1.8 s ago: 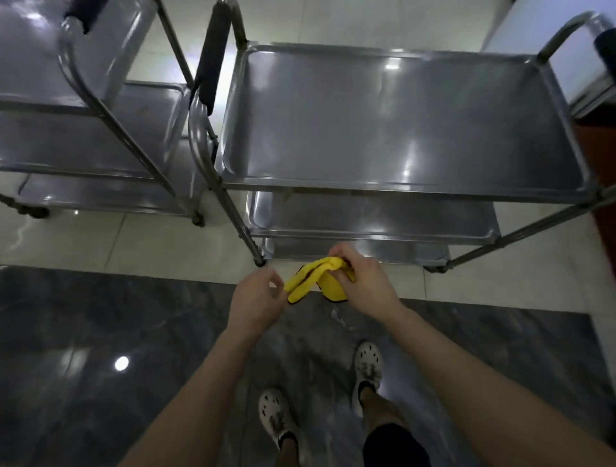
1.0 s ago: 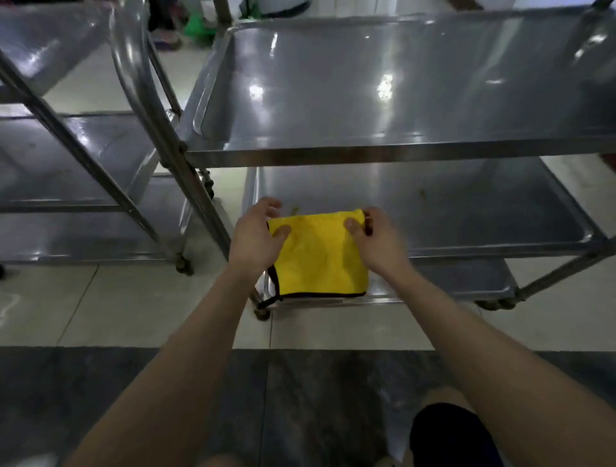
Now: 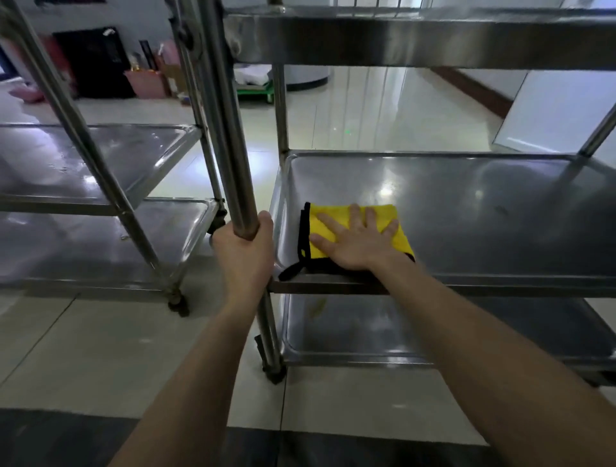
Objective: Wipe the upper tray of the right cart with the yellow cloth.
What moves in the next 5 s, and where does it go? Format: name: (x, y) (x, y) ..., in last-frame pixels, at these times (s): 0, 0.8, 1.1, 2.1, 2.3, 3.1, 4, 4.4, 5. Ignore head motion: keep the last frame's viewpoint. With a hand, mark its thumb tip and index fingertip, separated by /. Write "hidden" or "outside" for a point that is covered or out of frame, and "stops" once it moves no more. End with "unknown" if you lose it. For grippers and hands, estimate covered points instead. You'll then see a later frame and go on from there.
yellow cloth with black trim: (352, 234) (332, 245) (414, 245) (335, 202) (325, 186) (443, 233) (401, 198) (418, 200) (461, 171)
left hand: (265, 214)/(260, 239) (271, 220)/(261, 238) (273, 229)/(265, 242) (264, 216)/(250, 238) (266, 214)/(253, 238) (265, 202)/(262, 220) (276, 164)/(237, 175) (370, 177)/(357, 171) (400, 180)/(373, 167)
right hand: (313, 233)/(323, 209) (294, 258)/(297, 232) (378, 245)/(382, 223) (297, 206)/(308, 187) (279, 188)/(298, 174) (413, 235)/(409, 216) (372, 198)/(375, 183) (392, 202)/(393, 185) (432, 167)/(444, 156)

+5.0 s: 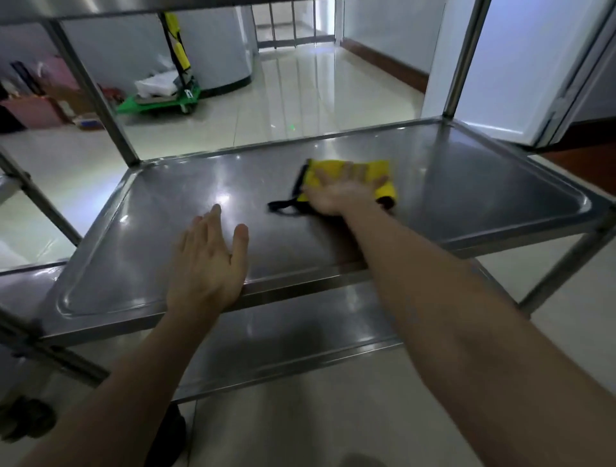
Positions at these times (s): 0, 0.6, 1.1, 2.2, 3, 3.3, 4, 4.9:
yellow cloth with black trim: (346, 185) (415, 186) (272, 203) (512, 210) (480, 208) (480, 168) (536, 196) (410, 208)
left hand: (241, 227)/(215, 209) (234, 229)/(204, 200) (236, 227)/(210, 201) (380, 214)/(347, 192) (379, 215)/(346, 187) (381, 216)/(353, 187) (382, 219)/(361, 199) (376, 201)/(345, 171)
right hand: (308, 187)/(326, 168) (375, 188)/(389, 170) (231, 221)/(235, 196) (472, 211)/(476, 189) (456, 218)/(448, 193) (434, 165)/(450, 153) (485, 196)/(495, 178) (384, 219)/(375, 198)

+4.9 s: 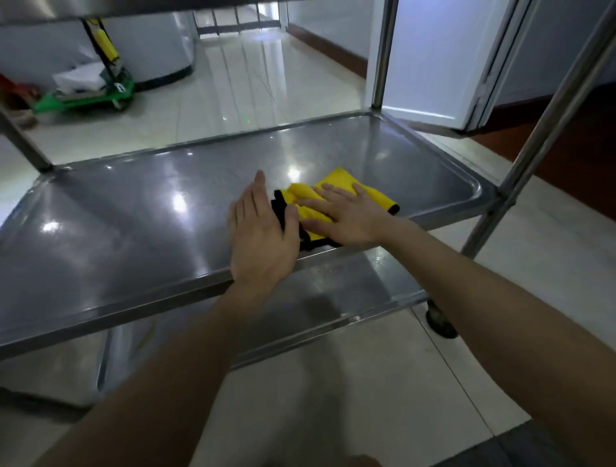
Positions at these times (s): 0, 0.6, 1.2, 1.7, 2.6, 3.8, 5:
yellow cloth with black trim: (329, 205) (264, 233) (218, 186) (245, 237) (152, 201) (66, 239) (64, 287)
left hand: (287, 203)/(258, 175) (166, 235)/(148, 219) (166, 225)/(139, 200) (107, 275)/(110, 265) (81, 376)/(31, 310) outside outside
right hand: (304, 219)/(298, 197) (230, 254)/(225, 224) (182, 202)/(184, 183) (201, 256)/(202, 228) (95, 216)/(123, 192) outside/(29, 225) (78, 253)/(104, 249)

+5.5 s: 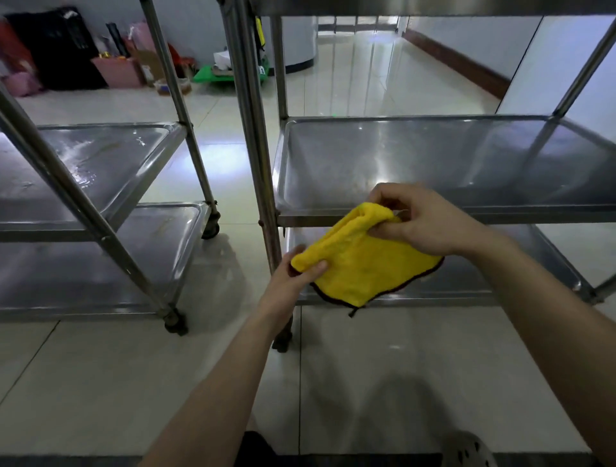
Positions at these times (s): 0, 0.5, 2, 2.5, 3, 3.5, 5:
yellow cloth with black trim: (366, 258) (345, 319) (317, 240) (316, 257) (338, 257) (340, 244) (439, 271)
left hand: (328, 261)/(312, 248) (316, 308)/(312, 291) (282, 263)/(278, 274) (281, 263)/(281, 270) (285, 262)/(285, 268) (287, 263)/(287, 269) (294, 256)/(289, 270)
right hand: (369, 232)/(371, 220) (369, 310)/(378, 302) (290, 244)/(301, 228) (295, 267)/(296, 248) (323, 264)/(323, 248) (318, 247)/(327, 232) (417, 275)/(427, 258)

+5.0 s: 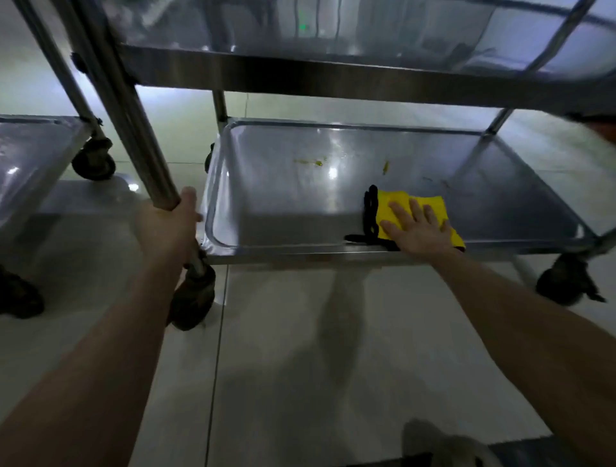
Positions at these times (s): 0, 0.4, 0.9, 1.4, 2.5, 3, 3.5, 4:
yellow cloth with black trim: (410, 220) (409, 221) (372, 186) (469, 198) (460, 191) (477, 216) (510, 191) (464, 222)
left hand: (191, 189)/(190, 214) (323, 213)/(305, 208) (321, 210)/(294, 190) (316, 206)/(293, 186) (411, 204)/(389, 183) (410, 206)/(388, 185) (413, 206)/(394, 185) (403, 195)/(389, 179)
right hand: (382, 225)/(395, 205) (373, 220)/(386, 203) (343, 185)/(355, 168) (441, 190)/(449, 178) (445, 195)/(442, 177) (460, 223)/(454, 203) (482, 188)/(486, 175) (453, 232)/(443, 210)

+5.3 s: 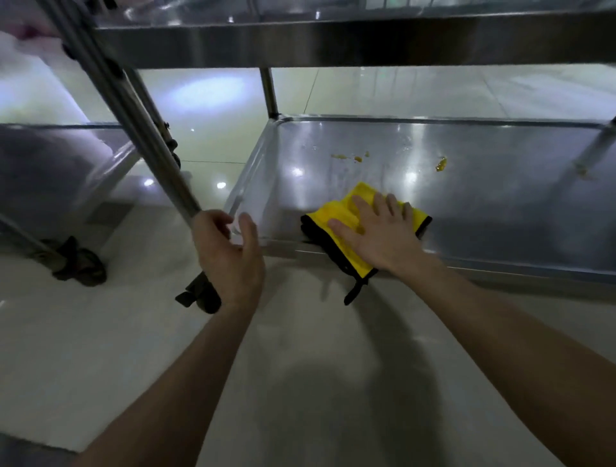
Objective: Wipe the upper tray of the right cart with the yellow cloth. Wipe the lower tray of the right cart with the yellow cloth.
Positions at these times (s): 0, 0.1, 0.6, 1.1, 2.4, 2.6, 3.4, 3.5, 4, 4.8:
yellow cloth with black trim: (364, 229) (362, 229) (283, 210) (270, 222) hidden hidden hidden hidden hidden outside
left hand: (241, 213)/(229, 218) (200, 215)/(167, 224) (191, 173)/(183, 185) (200, 177)/(186, 185) unknown
right hand: (333, 222)/(354, 196) (324, 229)/(349, 201) (248, 217)/(267, 184) (229, 238)/(248, 204) unknown

